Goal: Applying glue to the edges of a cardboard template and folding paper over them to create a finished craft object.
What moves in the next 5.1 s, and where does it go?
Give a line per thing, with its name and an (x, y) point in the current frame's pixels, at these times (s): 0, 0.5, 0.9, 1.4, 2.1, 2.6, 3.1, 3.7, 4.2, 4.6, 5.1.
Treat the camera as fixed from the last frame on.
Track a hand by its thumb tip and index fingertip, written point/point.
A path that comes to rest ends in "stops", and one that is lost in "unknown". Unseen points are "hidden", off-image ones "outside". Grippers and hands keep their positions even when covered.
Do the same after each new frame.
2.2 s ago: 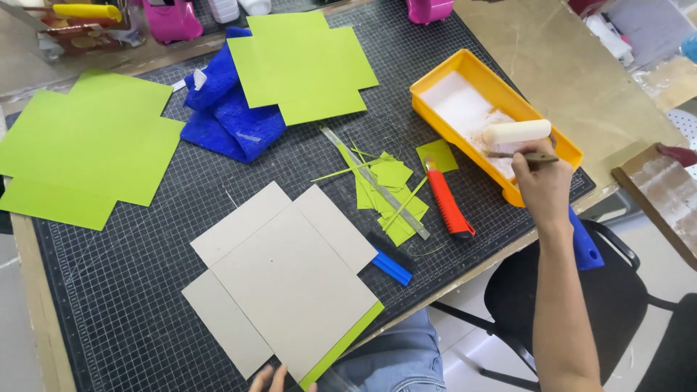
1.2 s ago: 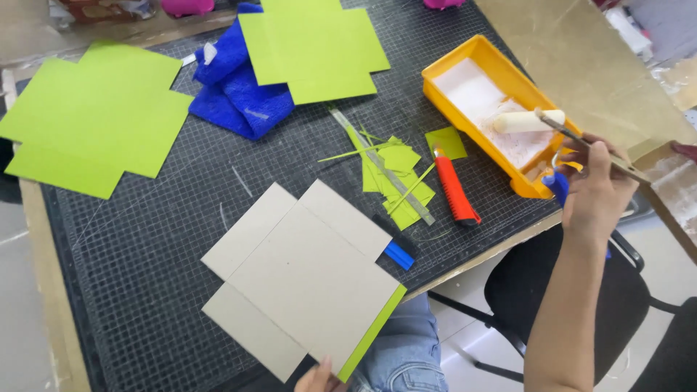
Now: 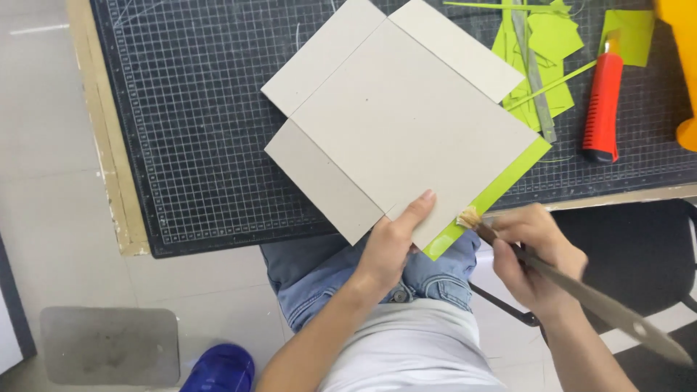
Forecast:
grey cardboard template with green paper edge: (399, 122) (388, 124) (386, 128) (384, 124) (408, 103) (406, 102) (407, 100) (409, 99) (409, 94) (404, 103) (402, 107)
wooden-handled glue brush: (568, 286) (606, 224) (660, 192) (685, 166) (602, 258) (603, 300) (620, 312) (589, 307) (613, 262) (590, 283) (633, 252)
left hand: (430, 194)/(443, 197) (427, 197)/(441, 197) (425, 197)/(441, 199) (424, 192)/(435, 182) (460, 169)/(481, 178) (457, 165)/(479, 177) (459, 161)/(483, 171) (463, 161)/(489, 174) (462, 163)/(481, 169) (457, 165)/(474, 163) (452, 170)/(470, 171)
right hand: (504, 244)/(507, 244) (539, 188)/(541, 192) (576, 164)/(577, 165) (598, 141)/(596, 147) (532, 213)/(523, 214) (522, 247)/(518, 248) (542, 266)/(539, 266) (518, 259)/(514, 256) (535, 225)/(531, 227) (520, 232)/(518, 238) (549, 212)/(538, 212)

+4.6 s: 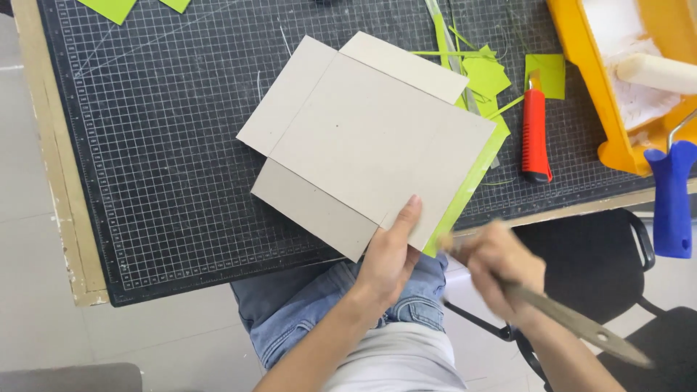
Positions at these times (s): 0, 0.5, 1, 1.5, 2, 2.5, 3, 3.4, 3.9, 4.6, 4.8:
grey cardboard template with green paper edge: (366, 145) (365, 148) (367, 146) (362, 148) (346, 163) (343, 166) (340, 166) (341, 167) (348, 166) stops
wooden-handled glue brush: (541, 302) (573, 270) (521, 273) (553, 309) (576, 170) (577, 175) (571, 189) (594, 183) (557, 222) (561, 158) (600, 137)
left hand: (418, 199)/(434, 195) (414, 204)/(431, 202) (422, 205)/(431, 205) (411, 203)/(425, 198) (387, 226)/(397, 210) (383, 228)/(397, 217) (377, 228)/(383, 211) (376, 226)/(383, 211) (388, 224)/(394, 208) (386, 220)/(390, 204) (385, 218)/(386, 201)
right hand: (478, 258)/(477, 263) (501, 238)/(493, 238) (467, 240)/(466, 244) (479, 284)/(471, 275) (514, 167)/(510, 168) (518, 167)/(514, 170) (529, 174)/(524, 177) (541, 170)/(537, 180) (494, 197)/(488, 203) (509, 159)/(501, 170) (550, 128)/(538, 145)

